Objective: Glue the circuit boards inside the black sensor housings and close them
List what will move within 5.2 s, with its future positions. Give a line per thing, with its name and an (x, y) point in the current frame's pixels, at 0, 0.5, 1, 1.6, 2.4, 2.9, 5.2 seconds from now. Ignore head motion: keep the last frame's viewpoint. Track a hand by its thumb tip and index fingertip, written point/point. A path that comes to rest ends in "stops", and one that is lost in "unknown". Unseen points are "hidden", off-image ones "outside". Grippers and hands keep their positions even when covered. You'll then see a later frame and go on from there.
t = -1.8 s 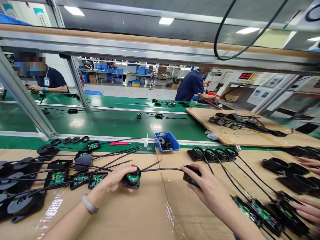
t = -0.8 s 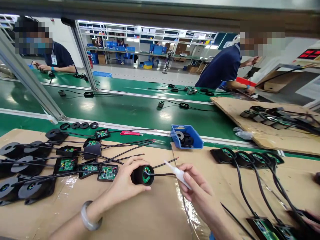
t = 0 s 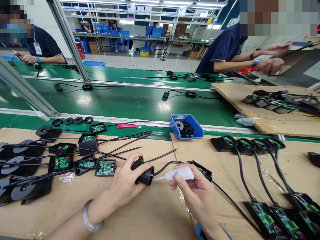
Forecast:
black sensor housing with cabled circuit box: (143, 173) (144, 173) (144, 173) (146, 178) (148, 182) (150, 181) (155, 185)
small white glue bottle: (179, 175) (173, 181) (174, 185) (186, 182) (165, 186) (178, 185) (162, 125)
left hand: (142, 176)/(151, 165) (142, 177)/(151, 165) (143, 176)/(151, 165) (157, 191)/(148, 168) (161, 200)/(149, 176) (159, 199)/(149, 174) unknown
right hand: (174, 173)/(174, 171) (168, 178)/(169, 177) (169, 182)/(169, 179) (179, 180)/(180, 175) (162, 185)/(162, 179) (172, 183)/(173, 178) (164, 225)/(166, 192)

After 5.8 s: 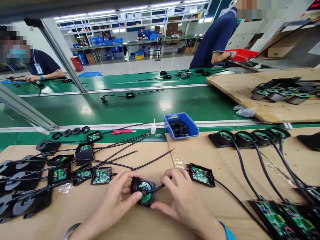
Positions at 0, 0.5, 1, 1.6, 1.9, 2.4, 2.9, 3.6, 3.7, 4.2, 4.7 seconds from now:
black sensor housing with cabled circuit box: (146, 193) (144, 196) (145, 195) (145, 194) (146, 194) (146, 195) (147, 172) (147, 175) (145, 176) (150, 176) (152, 191)
round black cap: (136, 187) (141, 194) (144, 193) (144, 193) (145, 194) (145, 193) (146, 171) (147, 175) (145, 176) (150, 175) (152, 192)
left hand: (140, 192)/(141, 179) (142, 203)/(144, 195) (149, 205)/(147, 196) (149, 203)/(149, 196) (154, 209)/(150, 199) (145, 201)/(151, 195) (149, 166)/(150, 151) (151, 170)/(152, 155) (151, 173)/(150, 154) (154, 173)/(154, 161) (154, 178)/(156, 178)
right hand: (152, 205)/(163, 187) (154, 196)/(163, 192) (166, 192)/(163, 193) (166, 193)/(163, 193) (167, 191)/(163, 192) (157, 207)/(150, 190) (151, 174)/(145, 158) (152, 175)/(146, 160) (151, 176)/(148, 159) (155, 176)/(150, 161) (154, 191)/(147, 178)

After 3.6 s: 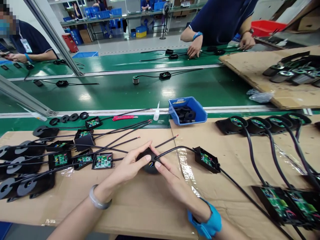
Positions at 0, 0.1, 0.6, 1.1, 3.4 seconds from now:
black sensor housing with cabled circuit box: (149, 161) (147, 162) (152, 163) (154, 177) (149, 179)
round black cap: (149, 161) (147, 162) (152, 161) (154, 178) (149, 178)
left hand: (154, 156)/(154, 141) (154, 160)/(152, 141) (156, 159)/(157, 147) (157, 164)/(159, 164) (153, 203)/(157, 189)
right hand: (154, 161)/(148, 146) (154, 162)/(150, 146) (157, 163)/(152, 147) (157, 177)/(149, 164) (165, 202)/(153, 203)

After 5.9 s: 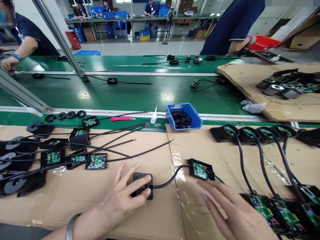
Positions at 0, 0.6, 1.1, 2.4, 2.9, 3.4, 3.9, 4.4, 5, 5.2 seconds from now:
black sensor housing with cabled circuit box: (143, 185) (137, 156) (142, 134) stops
small white glue bottle: (154, 117) (154, 117) (154, 117) (154, 117) (154, 117) (154, 117) (152, 117) (188, 157) (200, 184) (204, 183)
round black cap: (142, 184) (136, 155) (142, 132) stops
black sensor housing with cabled circuit box: (225, 133) (225, 133) (225, 133) hidden (159, 170) (142, 172) (139, 172) (138, 172) stops
left hand: (143, 192)/(146, 193) (137, 161)/(140, 161) (145, 137)/(144, 136) (144, 145)/(146, 136) (167, 182)/(165, 162) (138, 177)/(147, 156) (138, 174)/(144, 165) (143, 193)/(142, 162) (142, 187)/(143, 161) (141, 189)/(143, 164)
right hand: (207, 197)/(197, 184) (226, 183)/(224, 183) (222, 163)/(211, 160) unknown

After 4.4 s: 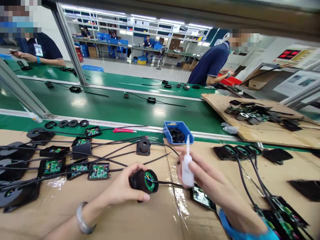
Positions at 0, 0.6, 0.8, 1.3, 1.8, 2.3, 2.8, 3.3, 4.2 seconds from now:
small white glue bottle: (187, 168) (199, 194) (202, 192) (187, 205) (182, 209) (189, 210) (181, 208) (173, 206) (174, 134)
black sensor housing with cabled circuit box: (144, 181) (143, 181) (141, 182) (143, 186) (143, 187) (144, 185) (149, 192) (149, 192) (139, 191)
left hand: (150, 202)/(147, 172) (148, 196)/(148, 171) (147, 199)/(149, 174) (147, 198)/(151, 176) (147, 200)/(152, 177) (147, 196)/(151, 176) (158, 216)/(150, 186) (157, 217)/(151, 186) (142, 206)/(140, 184)
right hand: (186, 157)/(175, 150) (200, 195)/(191, 188) (203, 189)/(195, 187) (180, 202)/(180, 197) (176, 206)/(175, 200) (182, 207)/(180, 201) unknown

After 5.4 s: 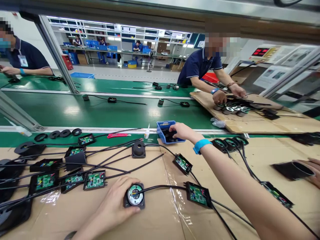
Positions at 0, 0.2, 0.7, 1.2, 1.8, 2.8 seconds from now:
black sensor housing with cabled circuit box: (134, 195) (135, 197) (137, 204) (136, 201) (137, 199) (136, 196)
round black cap: hidden (174, 133) (135, 199) (132, 201) (136, 196) (136, 194)
left hand: (136, 209)/(141, 185) (138, 213)/(139, 183) (144, 208)/(146, 189) (134, 208)/(135, 193) (141, 205)/(142, 200) (137, 215)/(140, 207)
right hand: (169, 133)/(171, 131) (171, 134)/(173, 133) (143, 194)/(145, 193) (145, 204)/(150, 196) (149, 202)/(150, 195) (151, 221)/(140, 215)

